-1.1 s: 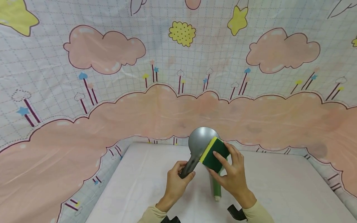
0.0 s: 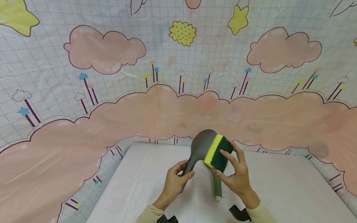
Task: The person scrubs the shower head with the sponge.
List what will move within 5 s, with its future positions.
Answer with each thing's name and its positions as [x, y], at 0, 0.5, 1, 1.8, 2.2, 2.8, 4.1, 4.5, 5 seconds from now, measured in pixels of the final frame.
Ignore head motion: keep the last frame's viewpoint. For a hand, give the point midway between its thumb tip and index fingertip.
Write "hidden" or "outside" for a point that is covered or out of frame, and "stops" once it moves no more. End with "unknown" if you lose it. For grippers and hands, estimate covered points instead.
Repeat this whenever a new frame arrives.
gray shower head: [199, 151] [199, 153] [200, 156] [201, 160] [204, 164] [202, 162] [203, 158] stops
yellow and green sponge: [218, 153] [219, 156] [226, 153] [230, 154] [232, 153] [232, 150] [220, 149] [216, 151] [224, 149]
left hand: [189, 166] [186, 166] [186, 169] [185, 171] [187, 172] [188, 174] [196, 171] stops
right hand: [214, 160] [215, 164] [223, 157] [227, 157] [232, 153] [230, 151] [213, 157] [211, 159] [218, 156]

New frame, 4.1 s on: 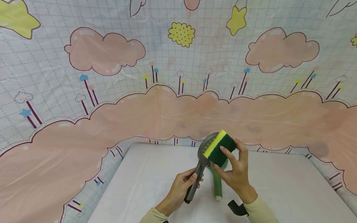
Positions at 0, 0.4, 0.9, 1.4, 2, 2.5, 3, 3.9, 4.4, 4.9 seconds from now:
gray shower head: [203, 158] [202, 158] [204, 157] [202, 155] [200, 153] [199, 153] [198, 152] [197, 150] [195, 148] [194, 148]
yellow and green sponge: [220, 149] [216, 151] [224, 148] [224, 151] [220, 155] [217, 158] [212, 160] [207, 171] [203, 179] [204, 175]
left hand: [196, 171] [196, 170] [195, 170] [193, 168] [193, 166] [192, 166] [192, 165] [191, 164] [189, 160] [189, 160]
right hand: [213, 156] [210, 159] [218, 155] [218, 157] [214, 161] [210, 164] [206, 168] [199, 177] [196, 186] [197, 182]

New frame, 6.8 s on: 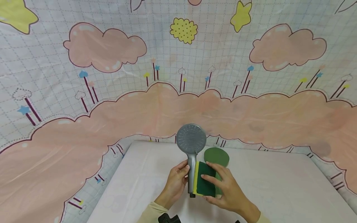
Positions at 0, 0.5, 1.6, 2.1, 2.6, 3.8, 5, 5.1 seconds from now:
gray shower head: [192, 151] [193, 150] [196, 153] [198, 154] [200, 156] [198, 168] [201, 160] [201, 159]
yellow and green sponge: [205, 179] [204, 177] [206, 174] [210, 168] [214, 160] [223, 156] [216, 150] [214, 152]
left hand: [188, 162] [189, 161] [191, 162] [192, 164] [195, 168] [188, 179] [195, 171] [195, 170]
right hand: [198, 186] [198, 185] [198, 181] [204, 175] [208, 167] [218, 161] [211, 157] [209, 158]

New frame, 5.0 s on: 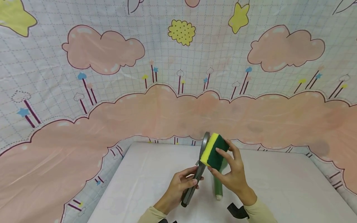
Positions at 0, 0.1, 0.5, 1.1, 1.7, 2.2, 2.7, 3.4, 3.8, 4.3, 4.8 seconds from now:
gray shower head: [201, 161] [200, 160] [197, 156] [196, 154] [195, 153] [193, 152] [195, 156] [196, 157] [195, 157] [195, 157] [198, 160]
yellow and green sponge: [215, 152] [213, 154] [210, 159] [209, 166] [206, 174] [202, 181] [206, 179] [208, 175] [206, 183] [206, 185] [211, 178]
left hand: [195, 173] [195, 172] [194, 169] [192, 166] [193, 164] [191, 162] [191, 166] [193, 168] [191, 167] [190, 166] [192, 171]
right hand: [210, 158] [208, 160] [205, 166] [203, 172] [199, 181] [196, 188] [199, 187] [201, 181] [199, 189] [199, 192] [204, 185]

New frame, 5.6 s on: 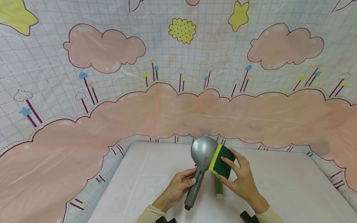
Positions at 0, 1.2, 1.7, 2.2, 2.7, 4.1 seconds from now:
gray shower head: [201, 162] [198, 159] [192, 156] [190, 158] [191, 160] [188, 162]
yellow and green sponge: [222, 162] [224, 159] [234, 163] [241, 167] [243, 169] [247, 171]
left hand: [194, 174] [190, 169] [185, 163] [185, 163] [184, 163] [183, 166]
right hand: [215, 167] [217, 163] [227, 167] [233, 171] [235, 172] [240, 171]

